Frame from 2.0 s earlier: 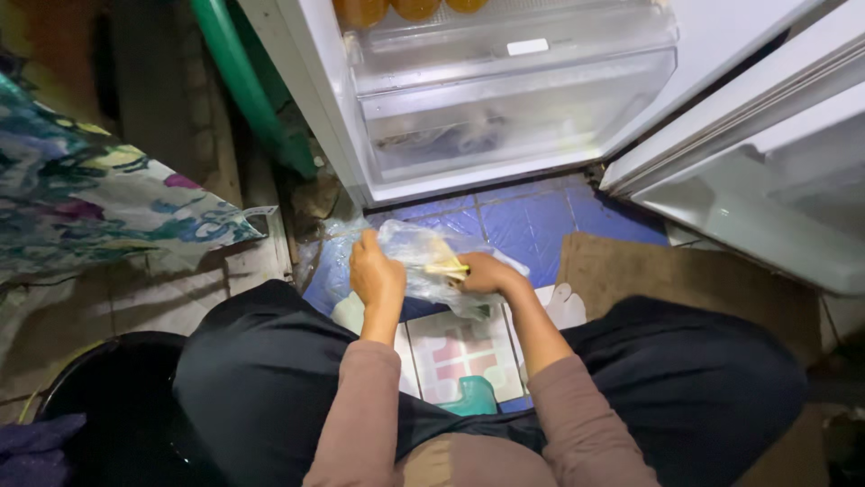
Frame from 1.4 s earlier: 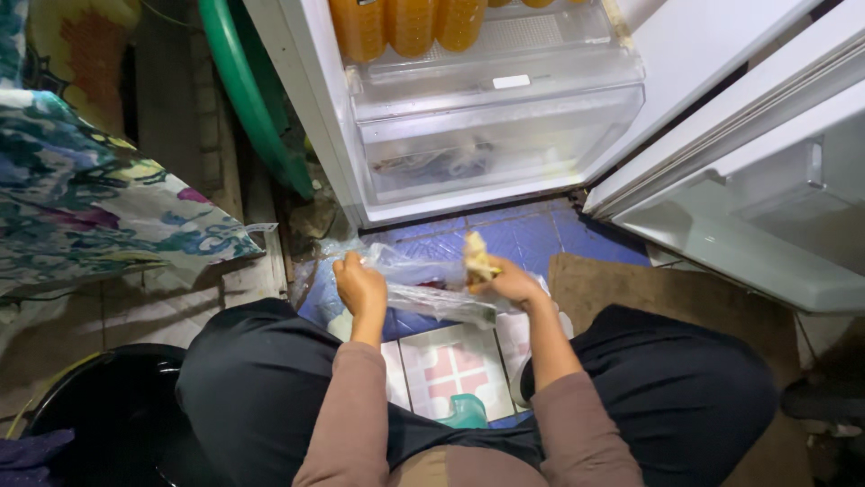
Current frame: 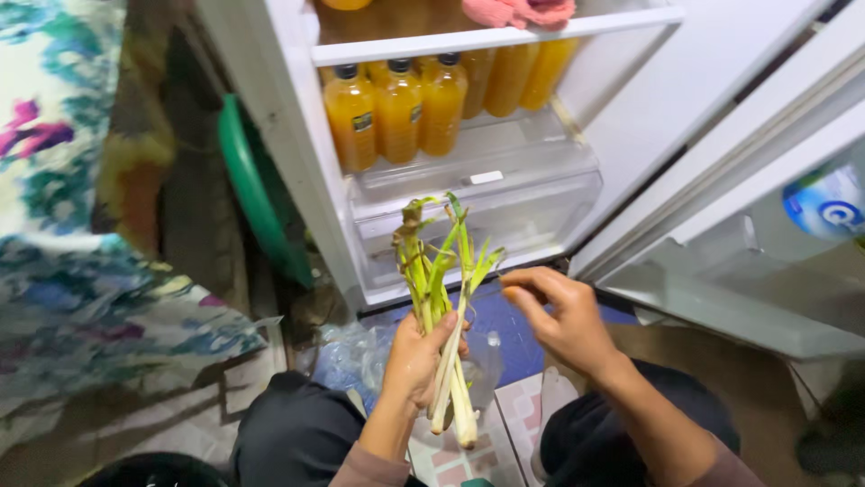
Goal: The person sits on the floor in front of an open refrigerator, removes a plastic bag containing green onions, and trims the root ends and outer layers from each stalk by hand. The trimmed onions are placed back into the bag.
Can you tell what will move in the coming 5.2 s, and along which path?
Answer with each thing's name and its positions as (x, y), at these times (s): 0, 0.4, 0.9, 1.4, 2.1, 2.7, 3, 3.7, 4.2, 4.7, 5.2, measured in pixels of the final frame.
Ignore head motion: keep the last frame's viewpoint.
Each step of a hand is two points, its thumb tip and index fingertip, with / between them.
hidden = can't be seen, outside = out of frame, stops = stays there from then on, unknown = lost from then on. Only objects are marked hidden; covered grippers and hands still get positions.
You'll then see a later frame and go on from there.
bunch of green onions: (438, 319) (477, 334) (460, 326) (399, 313) (411, 321) (407, 318) (432, 316) (442, 325) (440, 317) (432, 306) (427, 310)
short thin green onion: (457, 325) (504, 335) (474, 341) (423, 332) (444, 347) (433, 334) (452, 349) (453, 355) (455, 351) (449, 335) (443, 343)
left hand: (454, 317)/(452, 314) (497, 337)/(496, 321) (480, 312)/(480, 311) (410, 294)/(411, 293) (427, 303)/(426, 299) (417, 297)/(417, 297) (451, 307)/(453, 300) (460, 319)/(459, 309) (467, 313)/(461, 300) (459, 304)/(451, 294) (453, 309)/(444, 300)
right hand: (511, 292)/(504, 277) (524, 296)/(525, 286) (497, 315)/(494, 314) (517, 386)/(516, 396) (481, 387)/(490, 387) outside (625, 317)/(612, 331) (492, 297)/(487, 285) (490, 282)/(488, 277) (478, 278)/(478, 269) (489, 287)/(476, 273)

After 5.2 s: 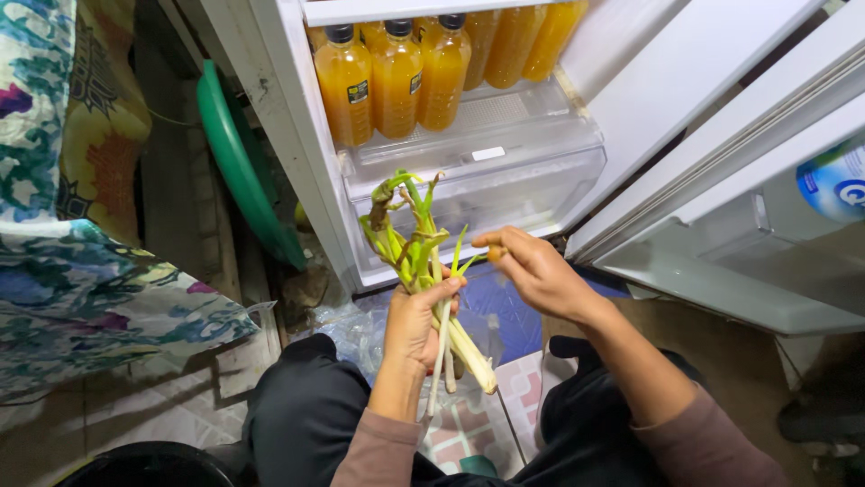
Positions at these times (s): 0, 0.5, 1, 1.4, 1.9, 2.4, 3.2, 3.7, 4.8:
bunch of green onions: (427, 284) (430, 293) (420, 286) (454, 298) (422, 290) (416, 294) (427, 295) (450, 299) (413, 295)
short thin green onion: (445, 318) (447, 327) (448, 306) (497, 243) (449, 282) (437, 284) (437, 293) hidden hidden
left hand: (454, 283)/(445, 273) (462, 294)/(450, 283) (448, 280)/(434, 274) (479, 304)/(476, 286) (455, 282)/(437, 276) (443, 285)/(432, 278) (449, 285)/(446, 274) (474, 299)/(472, 282) (403, 261)/(426, 281)
right hand: (493, 260)/(479, 246) (547, 197)/(533, 205) (449, 314)/(458, 311) (493, 235)/(486, 238) (465, 308)/(486, 308) (534, 283)/(523, 276) (545, 277)/(533, 269) (482, 277)/(468, 259) (497, 246)/(482, 250)

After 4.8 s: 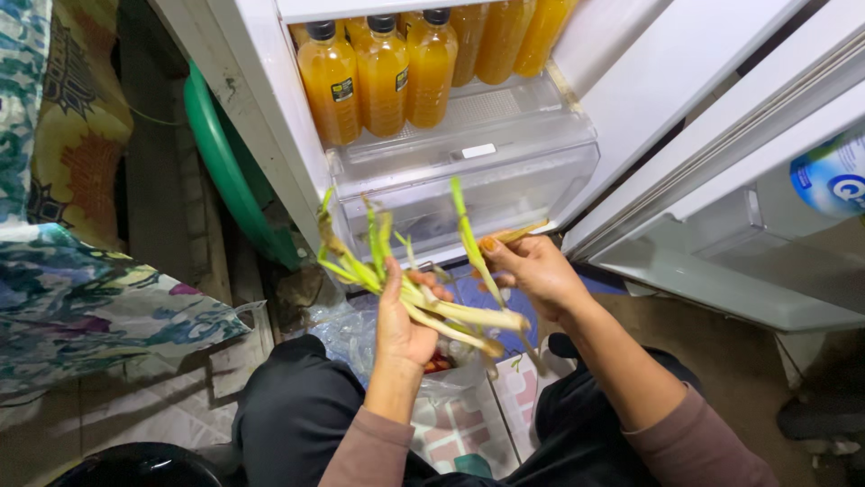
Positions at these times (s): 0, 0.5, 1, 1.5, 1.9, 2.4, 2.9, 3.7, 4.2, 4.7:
bunch of green onions: (406, 295) (442, 291) (397, 293) (411, 294) (449, 301) (443, 295) (445, 295) (436, 299) (447, 303) (457, 308)
short thin green onion: hidden hidden hidden hidden hidden hidden hidden (467, 282) (486, 256) (520, 243)
long thin green onion with curved leaf: (477, 257) (460, 255) (414, 284) (463, 287) (478, 321) (471, 323) (466, 332) (471, 314) (523, 274) (511, 263)
left hand: (395, 261)/(419, 281) (469, 290)/(464, 277) (398, 264)/(405, 265) (415, 267)/(421, 268) (472, 290)/(461, 283) (465, 302)/(459, 287) (476, 300)/(468, 290) (459, 292)/(456, 280) (473, 303)/(475, 280) (480, 305)/(490, 296)
right hand: (490, 245)/(476, 250) (475, 257)/(463, 262) (519, 322)/(515, 324) (861, 193)/(834, 217) (568, 242)/(555, 238) (478, 301)/(467, 287) (503, 248)/(499, 238) (539, 251)/(537, 254) (547, 212)/(532, 207) (538, 191)/(527, 188)

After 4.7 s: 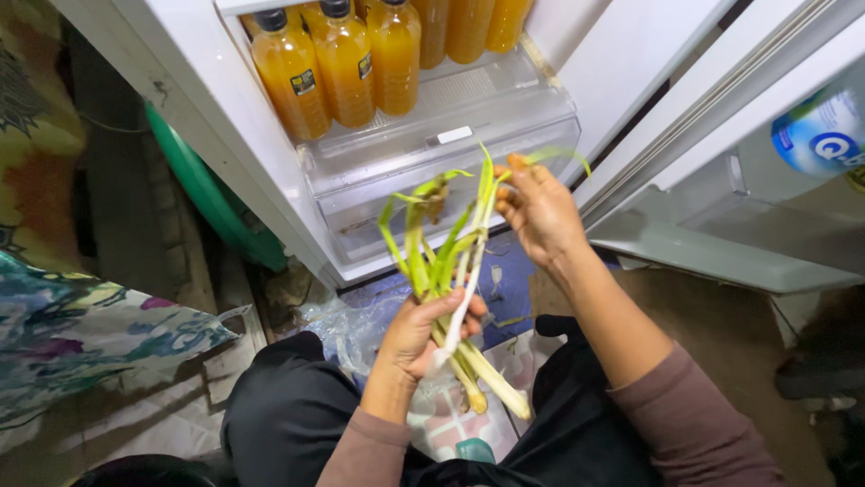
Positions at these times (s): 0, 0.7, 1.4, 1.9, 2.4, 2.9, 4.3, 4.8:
bunch of green onions: (437, 298) (372, 248) (364, 245) (395, 247) (410, 250) (409, 254) (393, 243) (408, 246)
short thin green onion: (481, 230) (462, 127) (449, 95) stops
long thin green onion with curved leaf: (478, 250) (475, 122) (463, 94) stops
thick pale green onion: hidden (381, 257) (375, 247) (403, 253) (435, 229) (432, 228) (418, 231) (431, 229)
left hand: (458, 293)/(470, 283) (389, 223)/(396, 231) (373, 224)/(383, 228) (401, 227)/(415, 226) (405, 229)/(431, 232) (425, 246)/(421, 238) (411, 236)/(404, 228) (428, 243)/(417, 230)
right hand: (513, 171)/(503, 169) (462, 121)/(459, 122) (466, 103)/(472, 97) (451, 199)/(447, 201) (463, 192)/(451, 187) (446, 204)/(440, 206) (420, 225)/(427, 208) (433, 211)/(422, 191)

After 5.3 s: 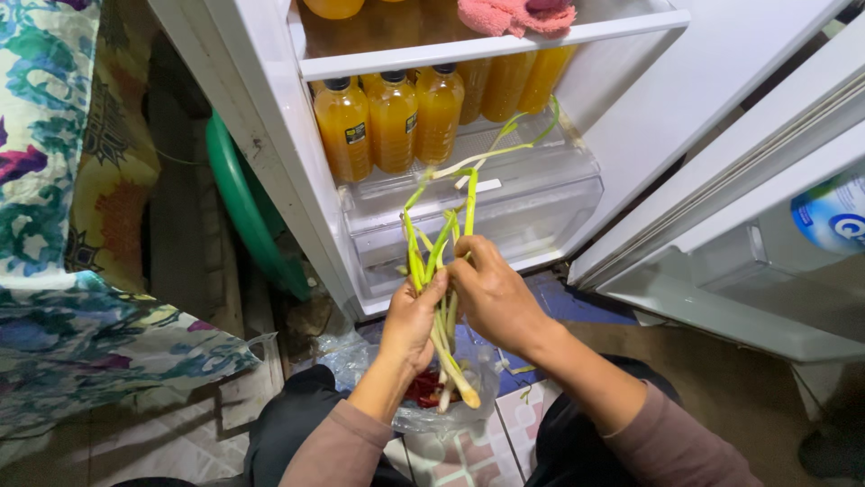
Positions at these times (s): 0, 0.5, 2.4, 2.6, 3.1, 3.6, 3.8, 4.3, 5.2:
bunch of green onions: (437, 298) (432, 304) (443, 308) (456, 308) (465, 313) (457, 316) (452, 315) (442, 309) (429, 326)
thick pale green onion: (457, 284) (444, 297) (446, 301) (467, 303) (483, 309) (459, 302) (455, 302) (451, 305) (431, 310)
left hand: (443, 275)/(451, 269) (422, 266)/(439, 270) (444, 267)/(454, 278) (460, 274)/(472, 281) (475, 292)/(487, 289) (464, 290)/(474, 291) (460, 288)/(471, 293) (459, 284)/(458, 286) (439, 291)/(446, 287)
right hand: (459, 287)/(454, 272) (537, 470)/(541, 458) outside outside (586, 328)/(575, 323) (553, 299)/(552, 291) (557, 287)/(560, 272) (529, 288)/(536, 288) (578, 251)/(575, 250)

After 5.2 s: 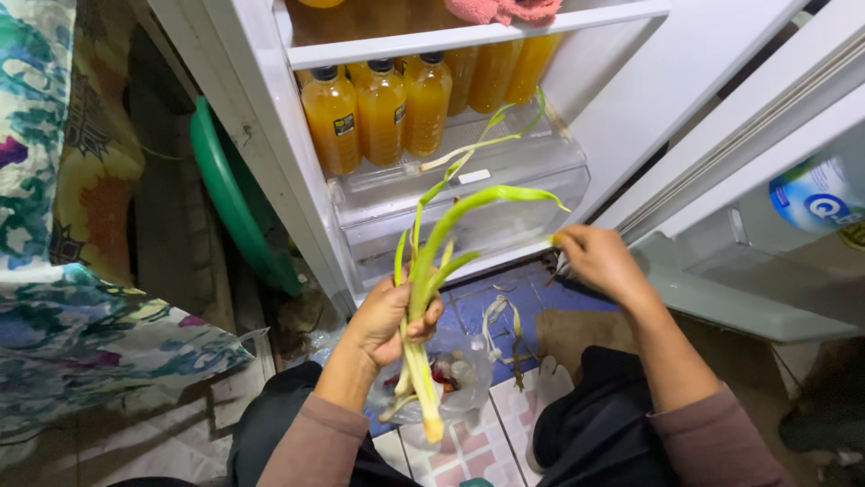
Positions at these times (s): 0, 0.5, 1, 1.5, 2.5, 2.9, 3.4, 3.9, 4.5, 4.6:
bunch of green onions: (418, 314) (430, 318) (440, 306) (445, 297) (436, 303) (438, 302) (428, 310) (425, 307) (450, 299) (432, 277)
thick pale green onion: (419, 298) (433, 298) (456, 282) (458, 274) (454, 276) (458, 274) (460, 293) (537, 244) (549, 221) (579, 201)
left hand: (426, 279)/(434, 275) (442, 281)/(457, 288) (468, 295)/(463, 290) (468, 284)/(465, 286) (462, 291)/(458, 297) (462, 292)/(460, 295) (447, 289)/(459, 278) (456, 288)/(464, 286) (462, 303)/(469, 294) (454, 294)/(456, 296)
right hand: (563, 235)/(560, 234) (494, 292)/(487, 269) (509, 261)/(501, 248) (499, 253)/(498, 245) (508, 255)/(498, 247) (513, 247)/(516, 241) (548, 286)/(543, 278) (529, 219)/(519, 239) (561, 195)/(547, 210) (575, 177)/(562, 190)

